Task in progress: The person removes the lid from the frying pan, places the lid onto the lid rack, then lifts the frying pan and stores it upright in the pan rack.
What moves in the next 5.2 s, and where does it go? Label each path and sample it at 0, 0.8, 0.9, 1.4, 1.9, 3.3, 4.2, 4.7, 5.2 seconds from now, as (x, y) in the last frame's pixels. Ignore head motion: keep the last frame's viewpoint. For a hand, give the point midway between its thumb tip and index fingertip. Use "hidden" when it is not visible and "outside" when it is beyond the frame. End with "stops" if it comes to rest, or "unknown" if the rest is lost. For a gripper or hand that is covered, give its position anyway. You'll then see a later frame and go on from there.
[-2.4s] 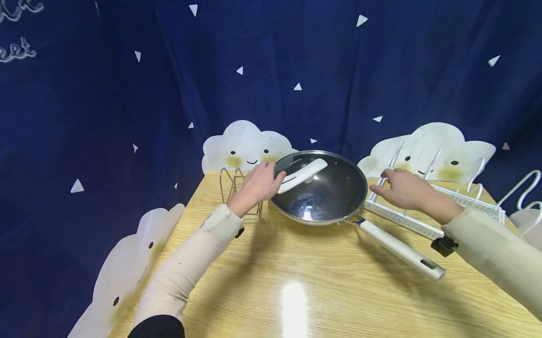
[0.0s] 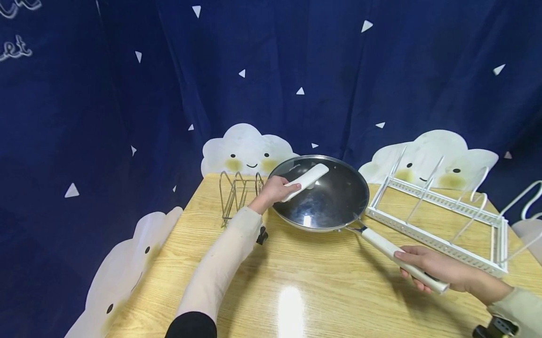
glass lid with white handle: (318, 192) (318, 191) (318, 191) (318, 191) (318, 191) (318, 176) (302, 155) (280, 150) (262, 146)
left hand: (298, 189) (304, 192) (305, 192) (305, 193) (306, 194) (306, 188) (295, 179) (281, 179) (271, 177)
right hand: (399, 260) (398, 260) (398, 259) (399, 262) (399, 261) (399, 235) (379, 198) (357, 194) (341, 197)

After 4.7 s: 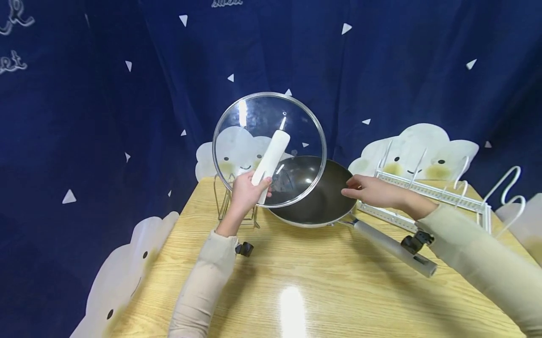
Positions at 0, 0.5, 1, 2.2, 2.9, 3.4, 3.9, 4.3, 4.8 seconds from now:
glass lid with white handle: (269, 149) (252, 146) (236, 139) (200, 135) (196, 142) (196, 143) (195, 145) (199, 148) (203, 152)
left hand: (272, 178) (262, 176) (253, 171) (228, 172) (223, 177) (222, 178) (220, 180) (223, 183) (225, 186)
right hand: (345, 188) (331, 192) (316, 194) (281, 201) (265, 195) (258, 190) (254, 188) (250, 193) (252, 196)

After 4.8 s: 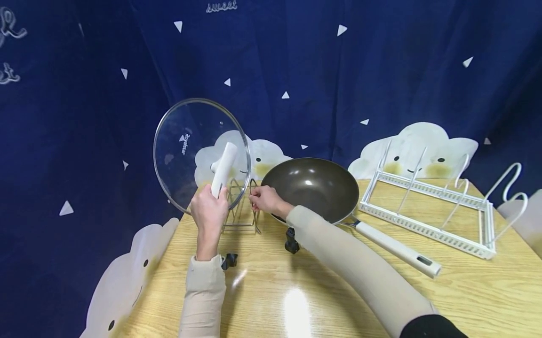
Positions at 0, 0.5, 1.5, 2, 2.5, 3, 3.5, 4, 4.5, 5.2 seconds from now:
glass lid with white handle: (202, 158) (211, 164) (218, 177) (220, 179) (216, 182) stops
left hand: (224, 191) (230, 194) (233, 200) (234, 201) (232, 200) (232, 201) (234, 201) (236, 198) (234, 196) (242, 181)
right hand: (252, 200) (254, 201) (255, 202) (255, 202) (255, 203) (255, 203) (254, 203) (256, 200) (256, 200) (275, 188)

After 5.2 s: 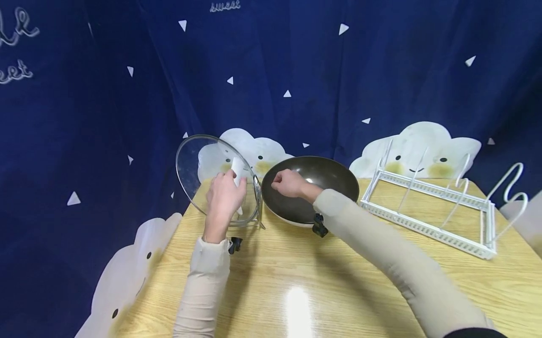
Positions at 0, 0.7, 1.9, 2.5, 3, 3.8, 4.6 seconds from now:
left hand: (243, 177) (287, 191) (359, 228) (374, 226) (373, 222) (370, 223) (368, 224)
right hand: (275, 185) (324, 190) (385, 232) (388, 248) (388, 247) (381, 251) (376, 255)

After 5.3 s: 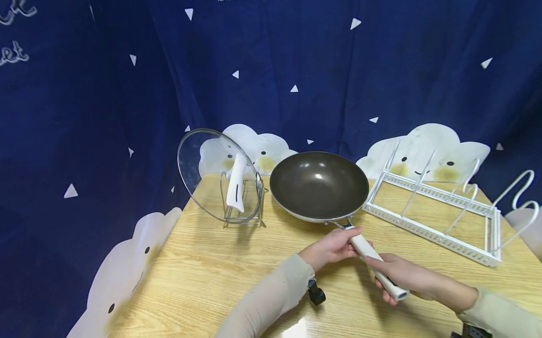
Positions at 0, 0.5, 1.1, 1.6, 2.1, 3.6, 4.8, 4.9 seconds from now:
left hand: (366, 231) (363, 233) (355, 238) (351, 238) (344, 237) (346, 233) (350, 233) (350, 232)
right hand: (368, 264) (362, 267) (348, 268) (339, 265) (327, 267) (331, 261) (339, 268) (338, 268)

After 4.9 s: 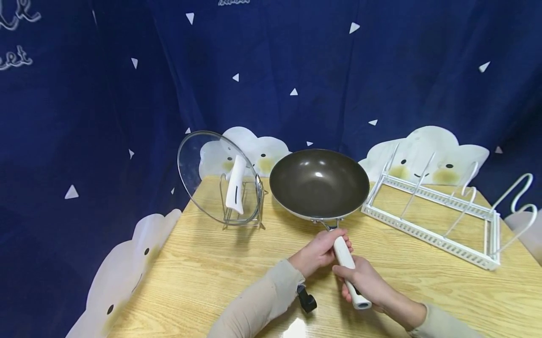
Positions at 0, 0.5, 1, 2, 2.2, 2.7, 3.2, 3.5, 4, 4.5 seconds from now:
frying pan with white handle: (319, 184) (318, 171) (316, 164) (307, 155) (306, 151) (309, 143) (321, 137) (331, 131) (346, 125) (368, 120)
left hand: (349, 234) (350, 227) (350, 222) (348, 222) (348, 223) (348, 223) (357, 227) (361, 228) (371, 229) (384, 229)
right hand: (337, 270) (338, 266) (339, 265) (339, 265) (339, 264) (333, 264) (340, 271) (341, 272) (345, 271) (354, 267)

